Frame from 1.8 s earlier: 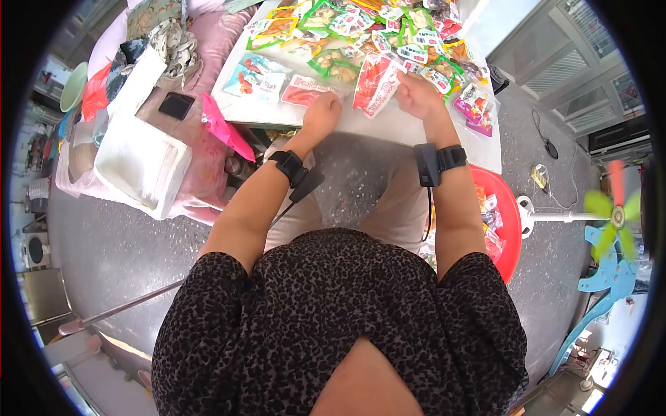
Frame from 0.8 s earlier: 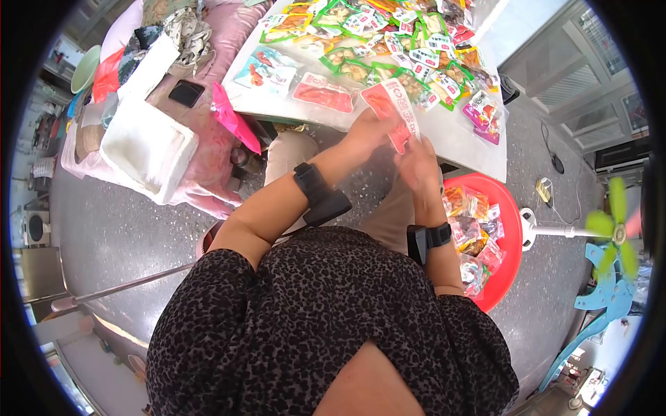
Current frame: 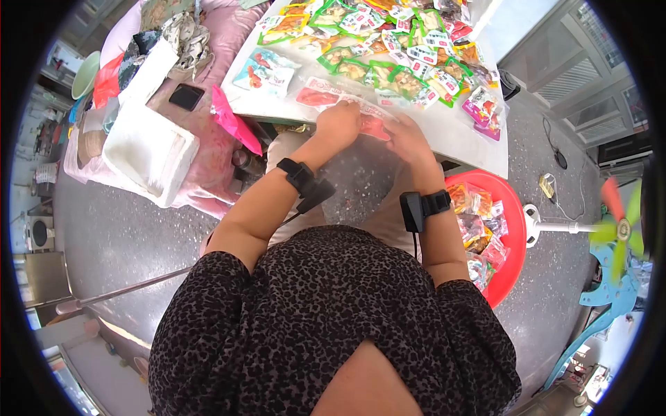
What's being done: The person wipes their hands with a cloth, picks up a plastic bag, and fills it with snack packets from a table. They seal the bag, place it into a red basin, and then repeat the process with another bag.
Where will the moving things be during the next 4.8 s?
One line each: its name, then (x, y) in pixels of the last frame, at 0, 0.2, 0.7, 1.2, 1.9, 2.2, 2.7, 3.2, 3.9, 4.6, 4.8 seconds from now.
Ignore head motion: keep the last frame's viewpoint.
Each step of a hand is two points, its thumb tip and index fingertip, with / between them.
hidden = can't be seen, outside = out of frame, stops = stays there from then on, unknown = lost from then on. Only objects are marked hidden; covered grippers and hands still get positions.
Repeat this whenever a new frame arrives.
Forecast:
left hand: (356, 114)/(351, 113) (357, 109)/(353, 108) (330, 82)/(332, 86) (337, 86)/(337, 89) (341, 107)/(344, 111) (350, 106)/(350, 114) (354, 107)/(352, 109) (353, 108)/(351, 111) (353, 111)/(353, 107) stops
right hand: (385, 120)/(383, 116) (370, 100)/(366, 99) (406, 102)/(408, 98) (346, 156)/(354, 132) (360, 143)/(365, 127) (359, 126)/(360, 118) (368, 121)/(372, 119) (426, 52)/(434, 49) (408, 49)/(417, 38) (459, 38)/(459, 37) (461, 40)/(462, 41)

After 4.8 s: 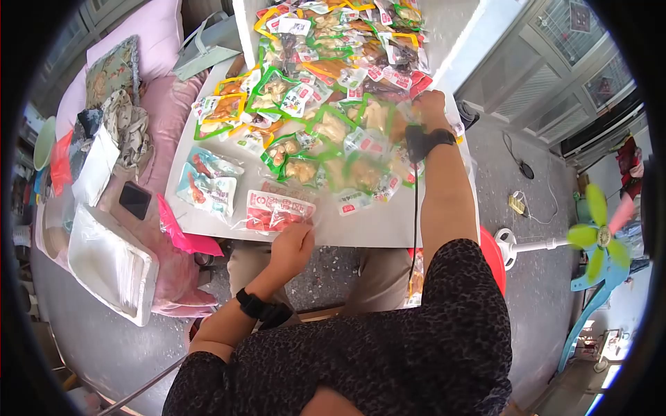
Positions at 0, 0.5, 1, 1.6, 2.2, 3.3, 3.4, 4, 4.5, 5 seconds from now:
clear zip bag with red snack packets: (280, 208) (280, 209) (277, 222) (278, 260) (278, 260) (280, 235) (279, 238) (277, 244) (278, 249) (267, 255)
red and white snack packet: (418, 84) (425, 83) (423, 112) (348, 256) (359, 278) (365, 240) (363, 239) (349, 236) (289, 234) (266, 256)
left hand: (311, 235)/(309, 232) (311, 232)/(309, 230) (312, 235)/(309, 232) (336, 271)/(337, 261) (353, 306)/(357, 291) (318, 249)/(311, 242) (317, 255)/(311, 250) (316, 265)/(313, 257) (319, 271)/(313, 263) (307, 291)/(310, 278)
right hand: (420, 95)/(421, 96) (434, 82)/(434, 85) (443, 124)/(443, 114) (368, 243)/(363, 235) (389, 262)/(354, 265) (389, 251)/(392, 237) (384, 251)/(388, 237) (369, 246)/(371, 234) (320, 252)/(314, 249) (319, 260)/(313, 249)

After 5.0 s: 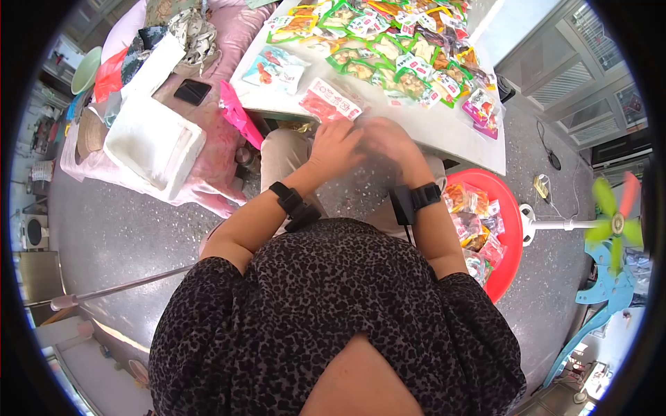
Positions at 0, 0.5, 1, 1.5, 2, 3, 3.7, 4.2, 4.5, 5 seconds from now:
clear zip bag with red snack packets: (331, 103) (353, 105) (353, 99) (369, 126) (409, 181) (488, 266) (492, 265) (492, 265) hidden hidden
red and white snack packet: (330, 104) (344, 109) (363, 117) (375, 146) (404, 194) hidden hidden hidden hidden hidden
left hand: (357, 147)/(362, 132) (342, 109)/(349, 101) (321, 59)/(331, 59) (340, 83)/(350, 84) (385, 145)/(387, 144) (371, 150)/(372, 151) (361, 153)/(360, 154) (354, 153)/(352, 154) (321, 141)/(321, 141) (209, 128)/(208, 124)
right hand: (369, 130)/(364, 124) (388, 117)/(396, 95) (401, 90)/(398, 87) (407, 119)/(408, 111) (412, 181)/(412, 168) (479, 271)/(477, 272) (493, 302)/(492, 302) (461, 266)/(461, 265) (463, 194)/(463, 189) (415, 153)/(420, 143)

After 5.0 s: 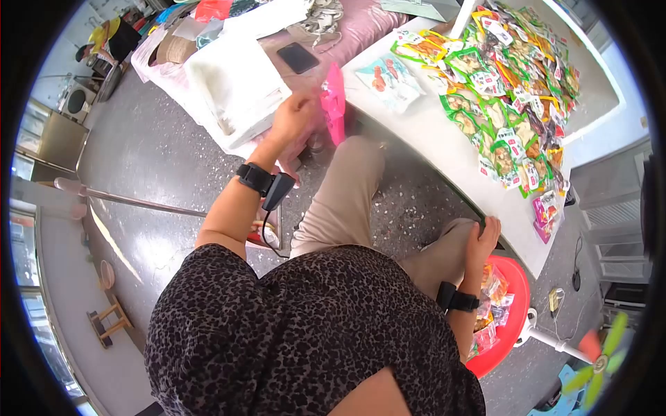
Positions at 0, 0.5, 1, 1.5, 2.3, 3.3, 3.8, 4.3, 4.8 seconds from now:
clear zip bag for green snack packets: hidden hidden hidden (255, 77) (423, 151) (435, 131) stops
green-edged snack packet: (505, 161) (505, 161) (505, 161) (505, 161) (505, 161) (505, 161) (512, 163) (480, 187) (478, 190)
left hand: (311, 103)/(311, 99) (241, 94)/(238, 89) (243, 92)/(242, 92) (267, 64)/(256, 70) (447, 173)/(437, 173) (446, 156)/(442, 154) (448, 155)/(443, 154) (456, 161)/(451, 160) (452, 168)/(449, 161)
right hand: (479, 225)/(488, 219) (479, 228)/(486, 220) (478, 229)/(485, 221) (489, 223)/(497, 216) (450, 162)/(449, 158) (499, 169)/(509, 161) (526, 173)/(527, 168) (496, 183)/(494, 179) (494, 184)/(490, 181)

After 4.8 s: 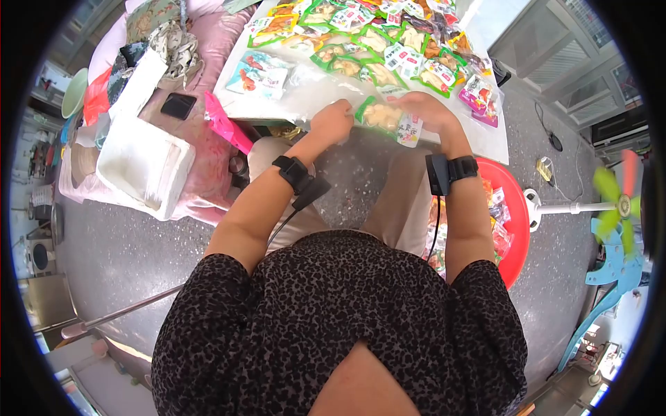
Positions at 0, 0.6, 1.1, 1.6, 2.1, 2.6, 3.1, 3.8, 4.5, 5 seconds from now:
green-edged snack packet: (388, 120) (386, 130) (340, 103) (330, 94) (327, 94) (326, 95) (319, 94) stops
green-edged snack packet: (346, 68) (346, 68) (346, 68) (346, 68) (347, 62) (382, 63) (381, 98) (355, 104) (348, 104) (315, 116)
left hand: (349, 116)/(345, 111) (356, 114)/(354, 111) (365, 111)/(361, 111) (356, 107)/(355, 106) (355, 111)/(352, 113) (355, 108)/(354, 107) (357, 90)/(356, 95) (360, 109)/(356, 111) (363, 104)/(360, 105) (369, 107)/(364, 108)
right hand: (399, 104)/(395, 103) (394, 116)/(393, 115) (367, 111)/(368, 105) (370, 96)/(374, 89) (358, 70)/(359, 64) (388, 55)/(392, 59) (398, 114)/(398, 110) (368, 130)/(374, 113) (370, 112)/(367, 98) (356, 115)/(353, 113)

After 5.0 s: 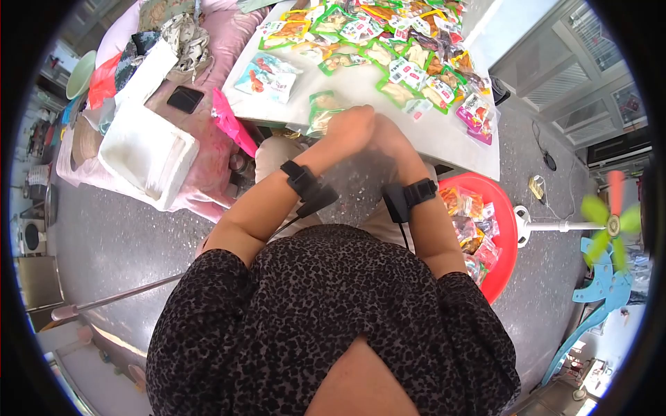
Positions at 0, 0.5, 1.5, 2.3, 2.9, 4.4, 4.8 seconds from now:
clear zip bag for green snack packets: (325, 114) (314, 110) (316, 113) (325, 114) (329, 112) (386, 147) (381, 167)
green-edged snack packet: (340, 62) (340, 62) (403, 118) (350, 112) (336, 107) hidden hidden
left hand: (371, 119)/(366, 120) (358, 118)/(357, 116) (358, 121)/(356, 121) (367, 134)/(368, 127) (364, 134)/(366, 122) (383, 124)/(387, 123) (382, 143)/(385, 140)
right hand: (358, 125)/(355, 123) (380, 93)/(380, 87) (419, 115)/(416, 112) (372, 123)/(366, 114) (363, 119)/(365, 116) (424, 140)/(419, 118) (404, 144)/(404, 133)

